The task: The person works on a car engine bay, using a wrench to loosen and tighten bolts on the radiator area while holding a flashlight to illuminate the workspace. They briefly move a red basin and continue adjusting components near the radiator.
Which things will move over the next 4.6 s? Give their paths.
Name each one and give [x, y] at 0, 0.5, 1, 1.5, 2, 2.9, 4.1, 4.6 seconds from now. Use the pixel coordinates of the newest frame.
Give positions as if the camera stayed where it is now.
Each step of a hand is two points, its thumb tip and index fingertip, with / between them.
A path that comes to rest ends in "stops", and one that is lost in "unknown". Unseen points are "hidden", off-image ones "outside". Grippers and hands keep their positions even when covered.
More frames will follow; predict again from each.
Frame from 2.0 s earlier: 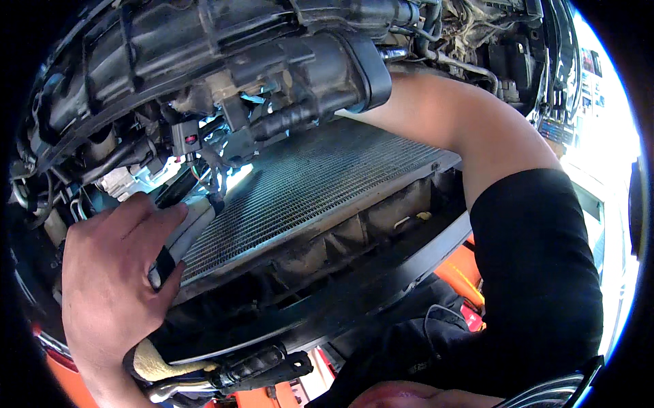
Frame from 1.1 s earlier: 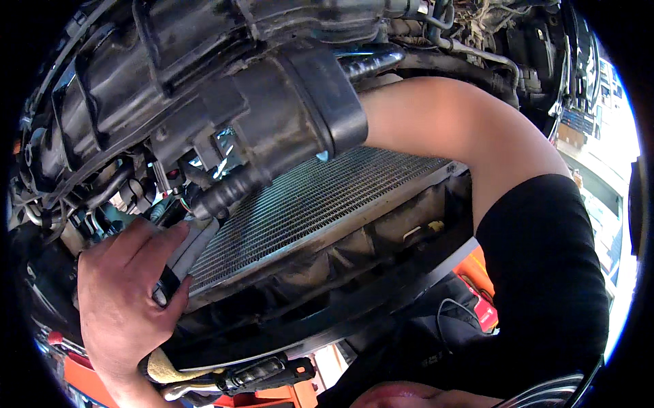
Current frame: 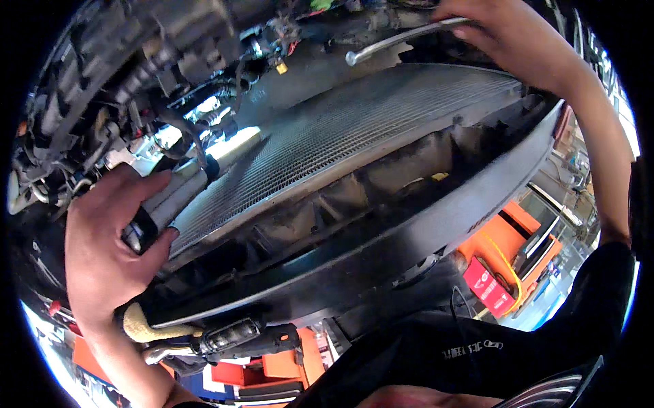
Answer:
grey LED work light with black tape band: [194, 175] [153, 202] [487, 216] [444, 193] [419, 170] [483, 208] [32, 292] [39, 206]
silver L-shaped socket wrench: [411, 35] [559, 247] [484, 255] [444, 205] [423, 187] [489, 231] [346, 170] [296, 60]
left hand: [157, 238]/[157, 180] [90, 341]/[43, 292] [504, 325]/[498, 301] [430, 195]/[420, 194] [326, 54]/[322, 47] [433, 203]/[430, 198] [103, 350]/[71, 334] [89, 265]/[61, 242]
right hand: [471, 23]/[461, 13] [582, 245]/[567, 239] [483, 250]/[481, 244] [445, 202]/[436, 199] [424, 193]/[421, 184] [486, 244]/[481, 224] [346, 170]/[305, 151] [328, 83]/[294, 51]

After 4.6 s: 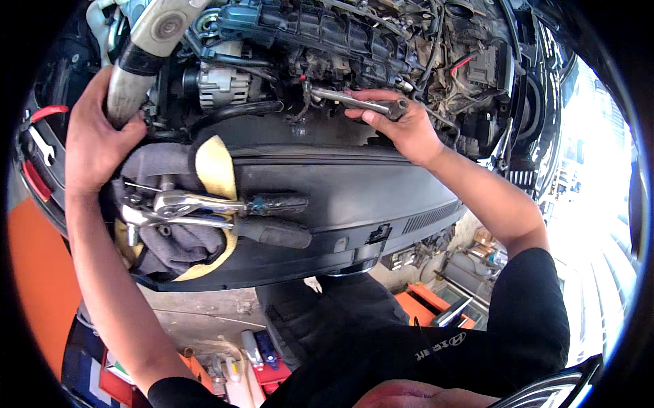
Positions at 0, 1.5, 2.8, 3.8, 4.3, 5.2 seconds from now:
grey LED work light with black tape band: [161, 31] [129, 18] [127, 21] hidden hidden [208, 96]
silver L-shaped socket wrench: [358, 102] [400, 111] [373, 114] [318, 80] hidden hidden
left hand: [131, 115]/[128, 74] [126, 109]/[114, 77] [121, 106]/[109, 75] unknown
right hand: [367, 114]/[357, 99] [434, 108]/[420, 102] [397, 141]/[365, 110] [315, 85]/[309, 78] [305, 73]/[305, 71] [319, 91]/[305, 76]

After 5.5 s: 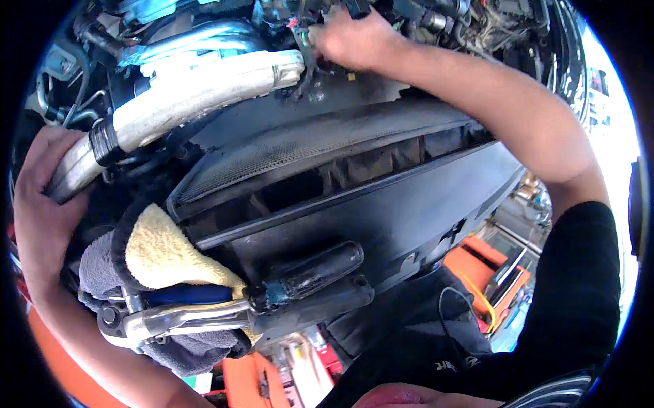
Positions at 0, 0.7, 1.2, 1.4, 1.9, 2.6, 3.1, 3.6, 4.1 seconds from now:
grey LED work light with black tape band: [174, 102] [206, 103] [211, 120] [210, 119] [204, 117] [197, 121] [209, 119] [204, 117] [200, 119]
left hand: [72, 191]/[73, 142] [101, 178]/[112, 119] [109, 192]/[121, 133] [108, 189]/[120, 129] [97, 193]/[106, 135] [103, 199]/[110, 142] [114, 193]/[122, 133] [108, 196]/[115, 134] [110, 200]/[114, 139]
right hand: [319, 36]/[311, 26] [310, 25]/[299, 15] [303, 23]/[302, 23] [312, 22]/[313, 23] [295, 12]/[300, 8] [270, 11]/[281, 20] [286, 9]/[291, 33] [290, 21]/[297, 19] [289, 8]/[290, 10]

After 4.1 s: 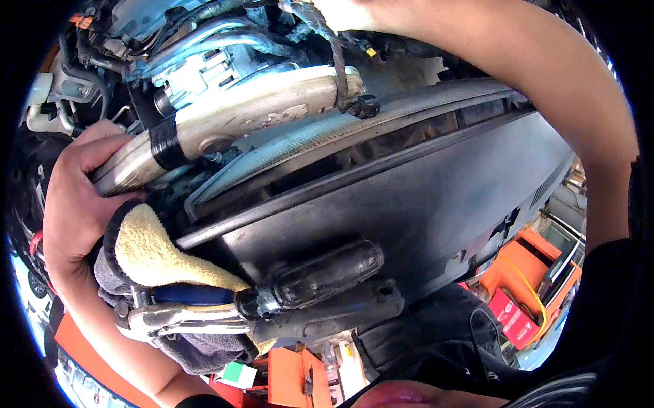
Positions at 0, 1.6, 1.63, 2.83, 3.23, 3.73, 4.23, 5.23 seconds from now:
grey LED work light with black tape band: [223, 116] [232, 120] [231, 122] [233, 124] [234, 125] [224, 116] [222, 119] [224, 112]
left hand: [136, 202]/[137, 145] [137, 201]/[139, 145] [137, 201]/[139, 144] [135, 198]/[140, 143] [132, 201]/[138, 146] [125, 197]/[128, 141] [129, 200]/[131, 147] [154, 172]/[153, 124]
right hand: outside/[306, 1] [289, 2]/[310, 1] [289, 2]/[310, 1] outside outside outside/[307, 2] outside [221, 352]/[208, 329]

